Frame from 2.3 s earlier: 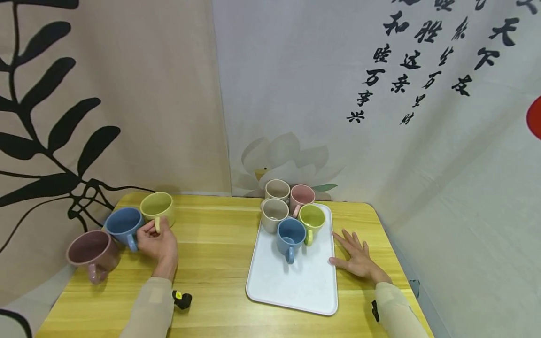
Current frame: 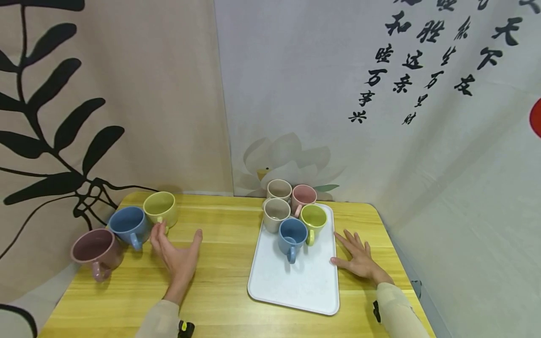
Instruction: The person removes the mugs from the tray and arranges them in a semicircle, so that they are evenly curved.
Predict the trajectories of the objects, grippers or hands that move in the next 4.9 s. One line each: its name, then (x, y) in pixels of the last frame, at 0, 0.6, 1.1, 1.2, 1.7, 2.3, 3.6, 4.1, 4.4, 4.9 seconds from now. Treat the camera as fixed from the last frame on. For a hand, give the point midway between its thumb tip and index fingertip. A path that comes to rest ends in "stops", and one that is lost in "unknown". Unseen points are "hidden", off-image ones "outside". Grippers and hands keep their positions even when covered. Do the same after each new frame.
left hand: (179, 225) (210, 218) (234, 215) (239, 216) (269, 233) (282, 240) (283, 243) (279, 247) (279, 251) (279, 252)

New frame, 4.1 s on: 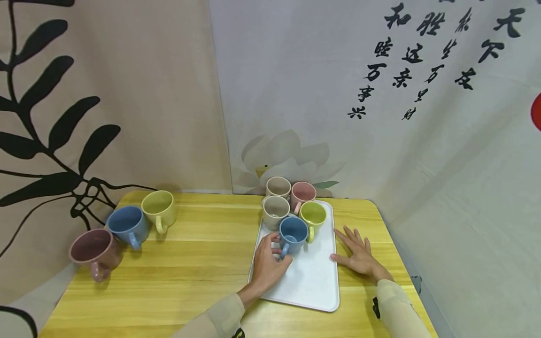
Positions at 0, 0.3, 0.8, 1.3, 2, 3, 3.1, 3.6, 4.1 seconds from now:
small blue mug: (292, 235) (292, 235) (291, 239) (289, 245) (268, 233) (217, 216) (214, 213) (201, 207) (196, 206)
left hand: (279, 245) (278, 249) (279, 250) (275, 254) (254, 246) (207, 226) (204, 224) (194, 217) (190, 215)

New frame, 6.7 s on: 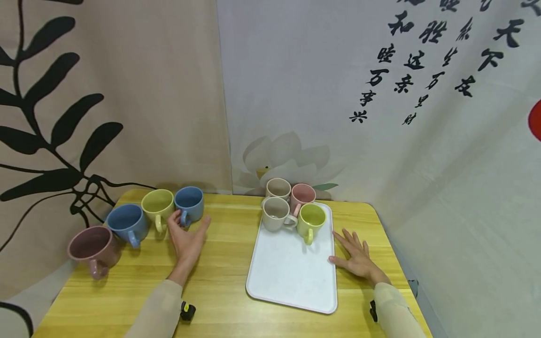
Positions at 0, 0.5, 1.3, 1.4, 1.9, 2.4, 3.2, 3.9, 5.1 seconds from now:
left hand: (189, 214) (198, 222) (233, 222) (241, 223) (273, 230) (286, 228) (293, 223) (294, 224) (271, 238)

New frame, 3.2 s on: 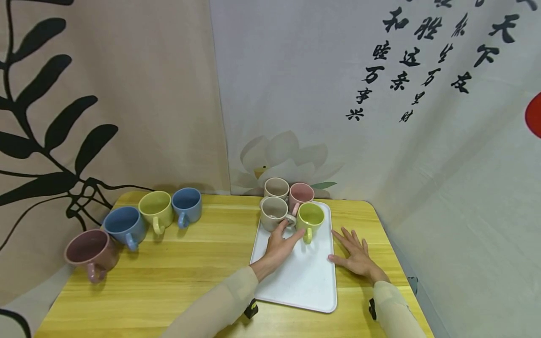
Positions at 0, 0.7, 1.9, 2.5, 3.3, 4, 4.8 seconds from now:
small beige mug: (274, 212) (274, 213) (272, 221) (270, 225) (274, 225) (258, 215) (230, 209)
left hand: (291, 223) (292, 224) (269, 238) (259, 235) (261, 234) (244, 226) (218, 220)

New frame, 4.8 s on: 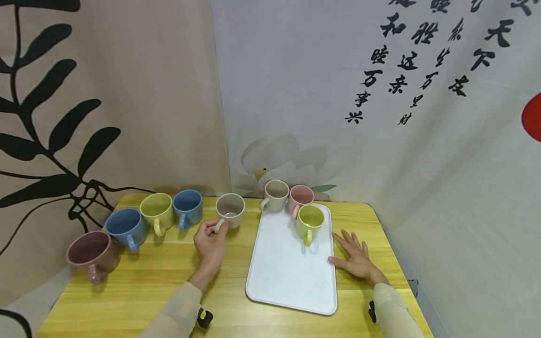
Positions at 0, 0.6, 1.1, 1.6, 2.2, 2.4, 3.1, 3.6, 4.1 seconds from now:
small beige mug: (230, 210) (220, 213) (216, 212) stops
left hand: (219, 221) (209, 222) (205, 220) (204, 220) (203, 221) (204, 221) (206, 223) (208, 228) (230, 227)

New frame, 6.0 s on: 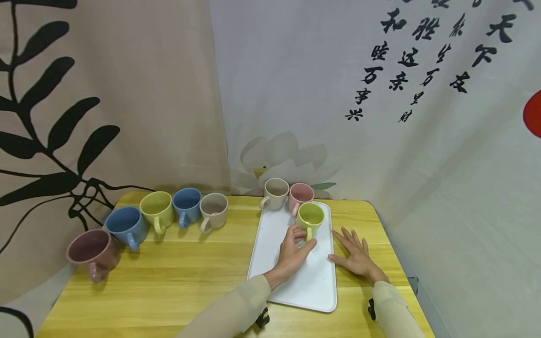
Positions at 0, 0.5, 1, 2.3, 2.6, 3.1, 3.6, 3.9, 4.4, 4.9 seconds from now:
small lime-green mug: (310, 219) (310, 221) (308, 227) (288, 223) (276, 221) (255, 220) (239, 221) (234, 223) stops
left hand: (303, 232) (301, 231) (297, 233) (272, 231) (260, 230) (239, 229) (224, 231) (220, 232) stops

